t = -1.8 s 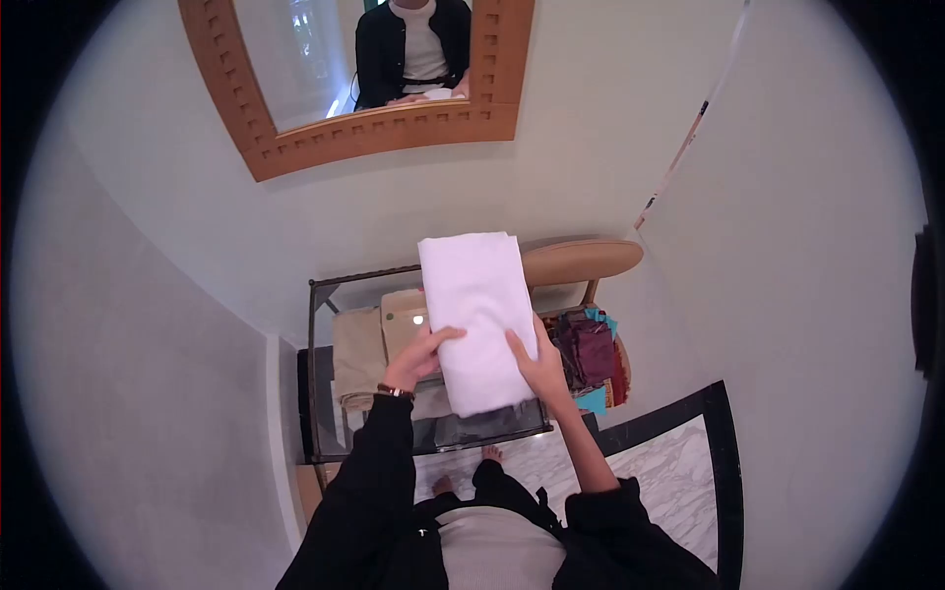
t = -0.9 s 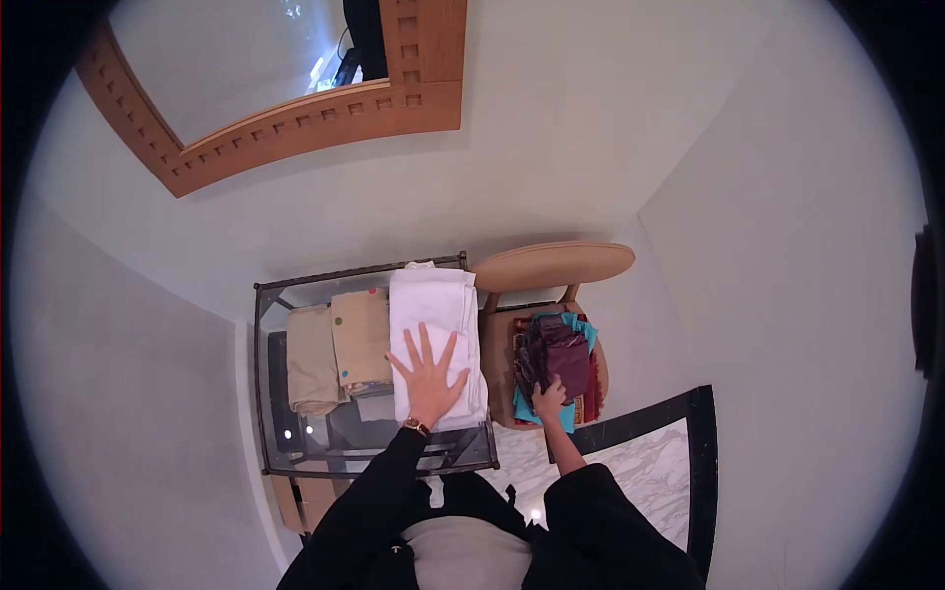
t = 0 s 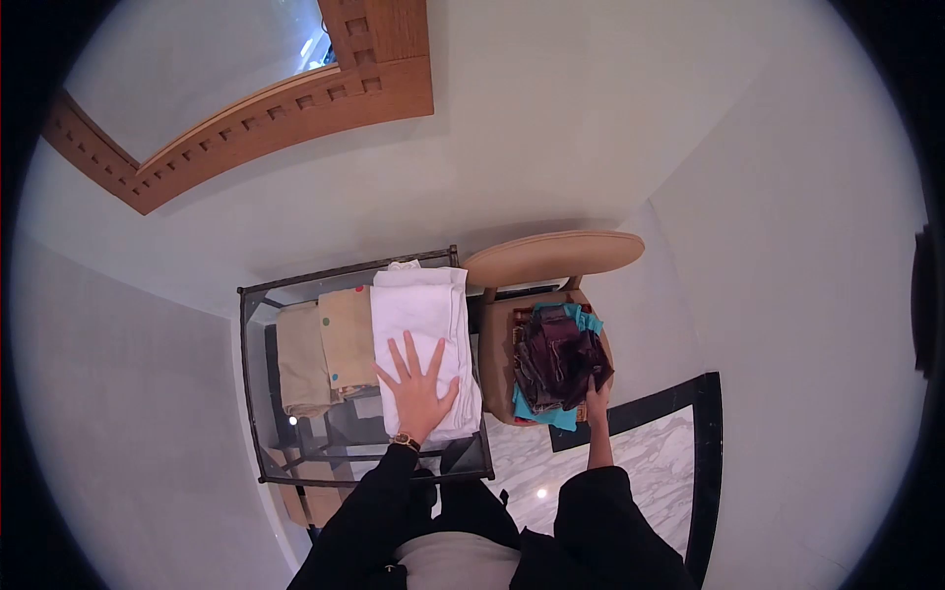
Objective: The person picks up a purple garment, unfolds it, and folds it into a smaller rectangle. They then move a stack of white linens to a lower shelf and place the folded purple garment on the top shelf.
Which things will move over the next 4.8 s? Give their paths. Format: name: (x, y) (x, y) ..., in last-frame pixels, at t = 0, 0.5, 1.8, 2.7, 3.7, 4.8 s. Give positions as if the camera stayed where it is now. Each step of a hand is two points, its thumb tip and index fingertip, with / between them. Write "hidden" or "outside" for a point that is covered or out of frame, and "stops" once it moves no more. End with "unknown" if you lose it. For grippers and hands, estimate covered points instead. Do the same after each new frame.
purple satin garment with embroidery: (569, 355) (569, 357) (373, 480) (265, 506) (297, 457) (287, 472)
right hand: (591, 374)/(595, 366) (594, 369)/(602, 359) (421, 539)/(372, 512) (320, 487)/(328, 458) (325, 490)/(315, 471) (326, 439)/(317, 426)

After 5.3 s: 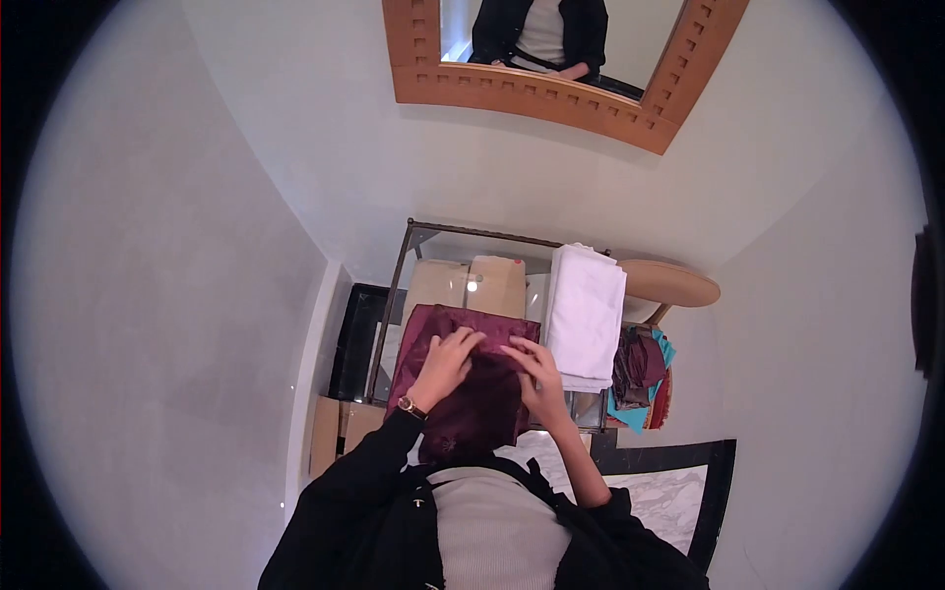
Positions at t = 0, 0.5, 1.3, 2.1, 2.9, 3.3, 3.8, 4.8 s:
purple satin garment with embroidery: (470, 381) (478, 369) (522, 384) (439, 354) (431, 353) (409, 356) (408, 551) (529, 424)
left hand: (468, 363)/(482, 336) (437, 347)/(445, 333) (344, 373)/(327, 380) (133, 325)/(133, 334) (85, 375)/(82, 379) (64, 361)/(61, 349) (41, 403)/(37, 384) (507, 201)/(505, 180)
right hand: (521, 365)/(512, 348) (542, 367)/(538, 358) (776, 320)/(767, 304) (824, 285)/(817, 268) (756, 169)/(746, 178) (805, 221)/(799, 208) (823, 342)/(834, 317) (508, 212)/(506, 169)

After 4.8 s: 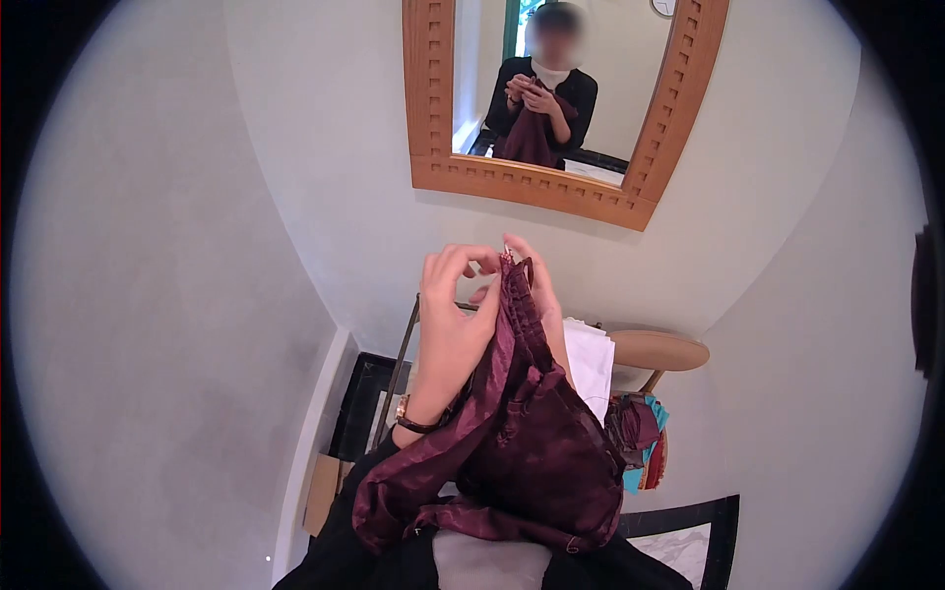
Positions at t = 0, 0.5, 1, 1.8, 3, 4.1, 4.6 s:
purple satin garment with embroidery: (517, 442) (557, 418) (576, 434) (591, 490) (484, 359) outside outside
left hand: (500, 273)/(499, 258) (479, 498)/(486, 483) (404, 489)/(421, 447) (284, 448)/(253, 401) (69, 168)/(72, 139) (178, 468)/(187, 463) outside
right hand: (502, 282)/(501, 251) (622, 255)/(616, 237) (740, 302)/(735, 289) (807, 396)/(793, 387) (852, 188)/(842, 157) (804, 450)/(784, 458) (775, 589)/(790, 569)

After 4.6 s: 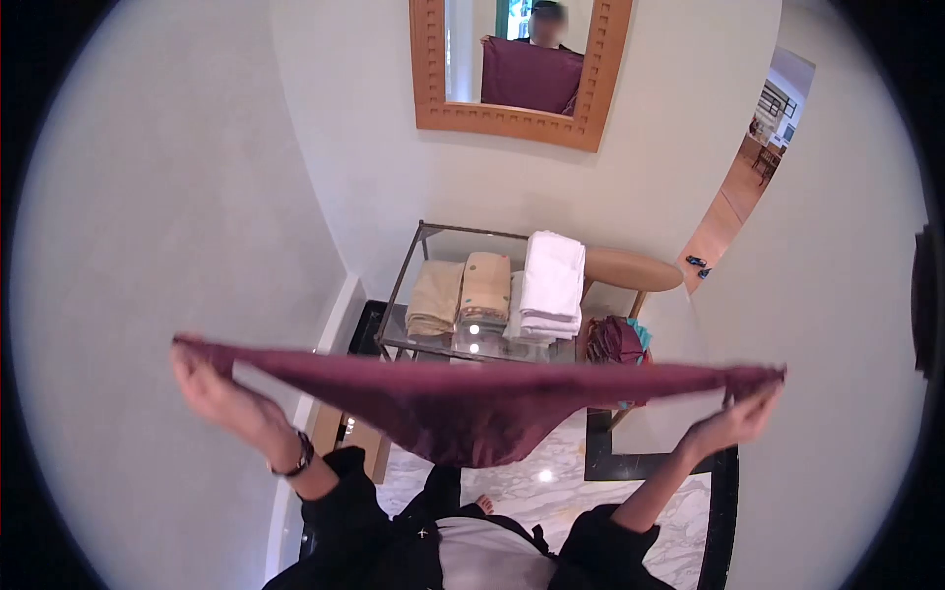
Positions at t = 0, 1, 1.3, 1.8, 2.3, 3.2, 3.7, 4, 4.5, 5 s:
purple satin garment with embroidery: (475, 403) (517, 485) (501, 474) (521, 418) (499, 392) (486, 245) (492, 228) (488, 232) (473, 241) (461, 250)
left hand: (188, 351)/(190, 333) (463, 321)/(497, 333) (471, 330)/(505, 324) (500, 538)/(492, 468) (376, 433)/(356, 405) (332, 54)/(338, 43) (327, 43)/(336, 34) (289, 36)/(297, 27) (276, 69)/(265, 64) (276, 127)/(241, 116)
right hand: (768, 388)/(778, 371) (516, 311)/(502, 297) (514, 324)/(527, 294) (602, 313)/(601, 288) (641, 238)/(632, 218) (630, 58)/(617, 47) (654, 56)/(622, 43) (660, 39)/(631, 29) (629, 43)/(603, 36) (551, 67)/(538, 48)

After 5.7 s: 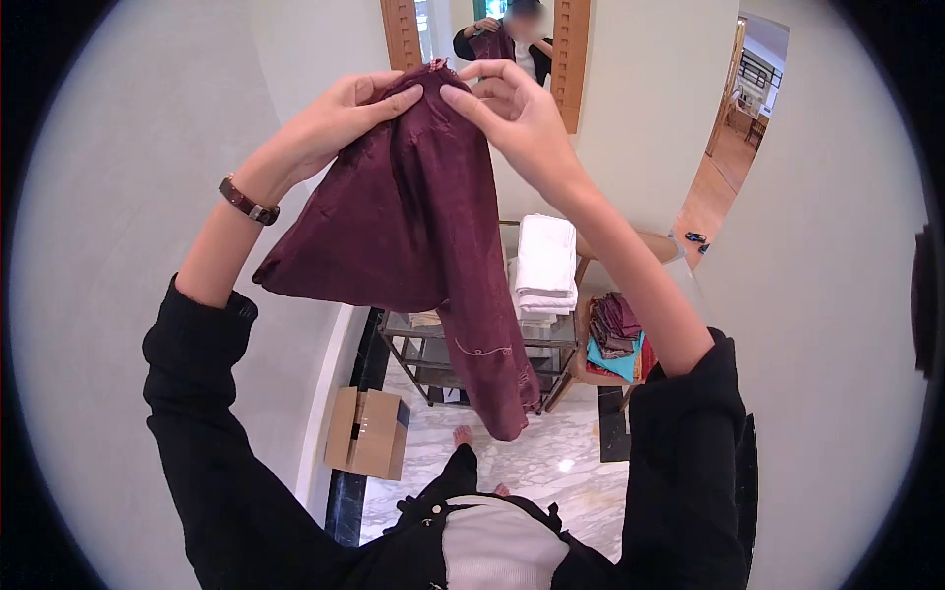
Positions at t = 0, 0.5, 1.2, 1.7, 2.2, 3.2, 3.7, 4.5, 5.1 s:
purple satin garment with embroidery: (421, 229) (388, 219) (308, 200) (301, 203) (247, 218) (318, 287) (411, 276) (448, 261) (436, 246)
left hand: (422, 90)/(434, 91) (377, 64)/(401, 35) unknown
right hand: (448, 100)/(455, 84) (403, 219)/(417, 189) (401, 379)/(412, 353) (406, 399)/(421, 388) (387, 421)/(398, 410) (595, 349)/(589, 344) (738, 307)/(727, 303) (679, 261)/(675, 263) (642, 217)/(644, 223)

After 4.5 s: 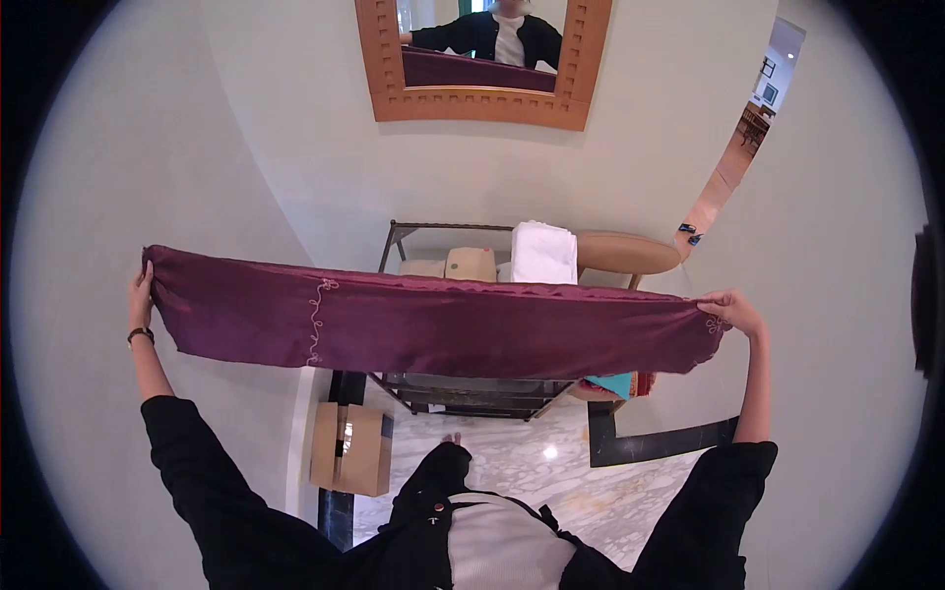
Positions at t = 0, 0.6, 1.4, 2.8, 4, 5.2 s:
purple satin garment with embroidery: (436, 320) (419, 282) (399, 262) (463, 267) (531, 267) (440, 321)
left hand: (149, 260)/(152, 263) (193, 234)/(197, 240) (250, 208)/(264, 215) (440, 255)/(436, 239) (412, 333)/(407, 319) (326, 321)/(321, 312)
right hand: (701, 306)/(695, 306) (659, 244)/(659, 248) (553, 203)/(560, 216) (497, 226)/(472, 216) (667, 177)/(651, 176) (525, 262)/(519, 257)

